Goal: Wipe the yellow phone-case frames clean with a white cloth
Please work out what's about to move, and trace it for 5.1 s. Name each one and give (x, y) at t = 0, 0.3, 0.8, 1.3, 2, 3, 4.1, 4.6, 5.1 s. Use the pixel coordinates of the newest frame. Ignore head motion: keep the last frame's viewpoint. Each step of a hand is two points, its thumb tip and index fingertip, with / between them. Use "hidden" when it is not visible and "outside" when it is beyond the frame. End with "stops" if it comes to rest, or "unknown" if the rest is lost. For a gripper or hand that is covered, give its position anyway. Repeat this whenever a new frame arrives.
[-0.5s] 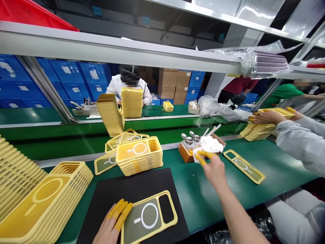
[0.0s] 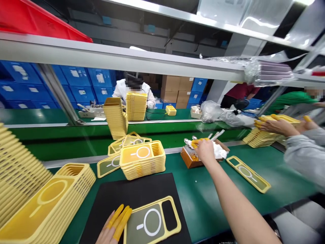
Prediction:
white cloth: (192, 144) (155, 211) (128, 234) (152, 216) (164, 213) (129, 241) (146, 212) (170, 220) (137, 225)
yellow phone case with ring: hidden hidden (151, 226) (150, 227) (151, 226) (146, 217) (147, 214) (144, 212) (144, 233)
right hand: (191, 146)/(195, 150) (174, 189)/(172, 183) (137, 228)/(131, 238) (155, 221)/(150, 224) (168, 211)/(166, 208) (138, 231)/(129, 234) (155, 213)/(147, 211) (175, 225)/(174, 218) (147, 215)/(140, 219)

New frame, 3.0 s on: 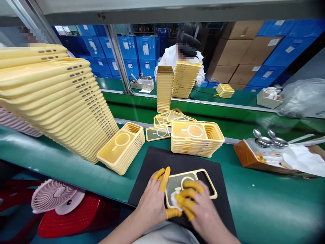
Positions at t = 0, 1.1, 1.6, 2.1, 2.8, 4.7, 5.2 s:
white cloth: (176, 199) (191, 184) (229, 208) (198, 195) (245, 176) (281, 160) (231, 176)
yellow phone case with ring: (190, 188) (192, 186) (201, 186) (201, 205) (189, 192) (119, 138) (119, 138)
yellow phone case with ring: (197, 131) (197, 131) (197, 131) (197, 131) (197, 131) (198, 196) (198, 197)
left hand: (179, 210)/(171, 171) (182, 204)/(180, 171) (188, 196)/(201, 191) (181, 197)/(207, 213) (159, 188)/(193, 193) (183, 209)/(197, 200) (180, 218)/(180, 180)
right hand: (183, 195)/(176, 193) (201, 189)/(192, 184) (237, 216)/(237, 209) (209, 192)/(201, 192) (261, 188)/(262, 178) (282, 162)/(282, 155) (243, 176)/(238, 169)

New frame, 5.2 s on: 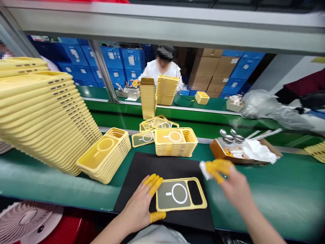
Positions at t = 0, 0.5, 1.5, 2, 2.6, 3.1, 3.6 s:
white cloth: (205, 170) (170, 186) (190, 186) (214, 177) (180, 176) (186, 191) (188, 192)
yellow phone case with ring: (180, 194) (178, 193) (181, 193) (180, 186) (175, 183) (177, 184) (178, 183)
left hand: (164, 216)/(163, 180) (166, 215)/(163, 179) (165, 213)/(166, 181) (164, 183)/(166, 178) (168, 209)/(158, 172) (163, 204)/(160, 173) (163, 198)/(160, 173)
right hand: (213, 169)/(209, 163) (175, 186)/(170, 186) (196, 187)/(195, 184) (220, 182)/(218, 176) (183, 181)/(178, 180) (198, 196)/(190, 190) (197, 197)/(189, 191)

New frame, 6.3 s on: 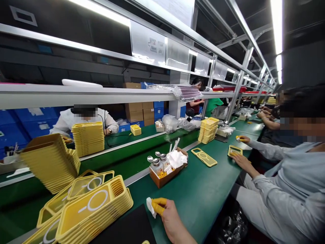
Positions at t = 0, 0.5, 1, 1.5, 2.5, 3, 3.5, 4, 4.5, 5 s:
white cloth: hidden (159, 199) (156, 163) outside outside outside (161, 217) (159, 221) outside outside

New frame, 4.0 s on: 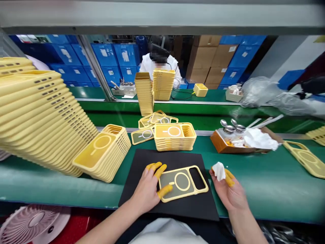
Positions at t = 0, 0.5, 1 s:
white cloth: (219, 171) (179, 183) (187, 183)
left hand: (170, 187)/(166, 169) (174, 206)/(165, 169) (174, 203)/(168, 169)
right hand: (226, 173)/(222, 168) (180, 182)/(176, 181) (191, 184)/(188, 184)

